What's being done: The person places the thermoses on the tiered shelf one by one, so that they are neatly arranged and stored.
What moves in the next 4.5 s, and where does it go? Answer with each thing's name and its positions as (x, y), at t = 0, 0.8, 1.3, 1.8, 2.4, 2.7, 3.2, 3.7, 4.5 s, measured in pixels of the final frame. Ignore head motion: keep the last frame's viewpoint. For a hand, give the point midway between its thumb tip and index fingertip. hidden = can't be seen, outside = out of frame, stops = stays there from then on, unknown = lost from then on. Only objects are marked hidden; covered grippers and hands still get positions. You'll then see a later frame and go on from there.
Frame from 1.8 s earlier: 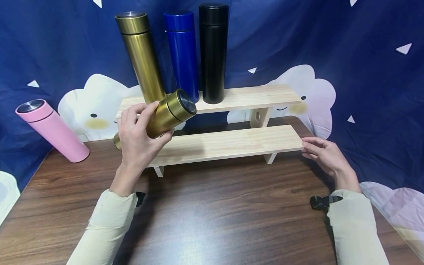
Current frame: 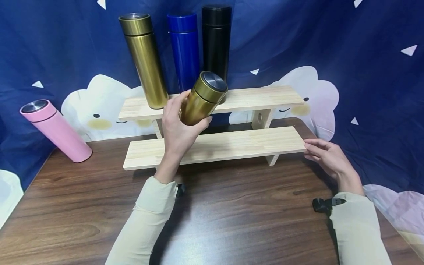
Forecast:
gold thermos: (198, 109) (205, 109) (210, 110) (211, 110) (215, 110) stops
left hand: (206, 105) (210, 101) (215, 100) (215, 101) (219, 101) (220, 102) (219, 103) (208, 104) (173, 108)

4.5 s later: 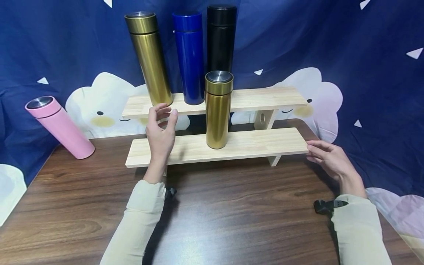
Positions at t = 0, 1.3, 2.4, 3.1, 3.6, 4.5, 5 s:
left hand: (176, 107) (125, 113) (77, 128) (62, 127) (63, 124) (62, 120) (65, 122)

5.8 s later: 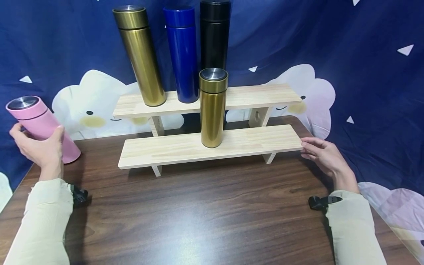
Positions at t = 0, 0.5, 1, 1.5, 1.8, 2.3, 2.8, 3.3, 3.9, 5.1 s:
pink thermos: (45, 130) (45, 127) (50, 123) (57, 118) (66, 115) (81, 116) (99, 117) (113, 117) (127, 115) (152, 113)
left hand: (49, 123) (49, 120) (56, 115) (63, 110) (71, 108) (87, 109) (107, 111) (119, 112) (135, 111) (160, 110)

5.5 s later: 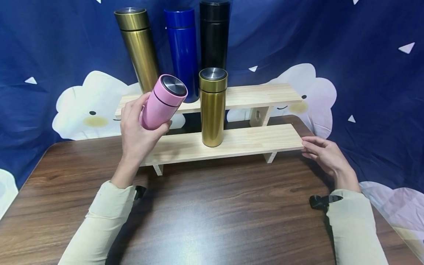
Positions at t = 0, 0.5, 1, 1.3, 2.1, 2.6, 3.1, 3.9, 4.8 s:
pink thermos: (158, 112) (160, 108) (163, 108) (167, 108) (171, 110) (173, 111) (173, 111) (173, 111) hidden
left hand: (165, 107) (167, 102) (170, 102) (171, 101) (174, 103) stops

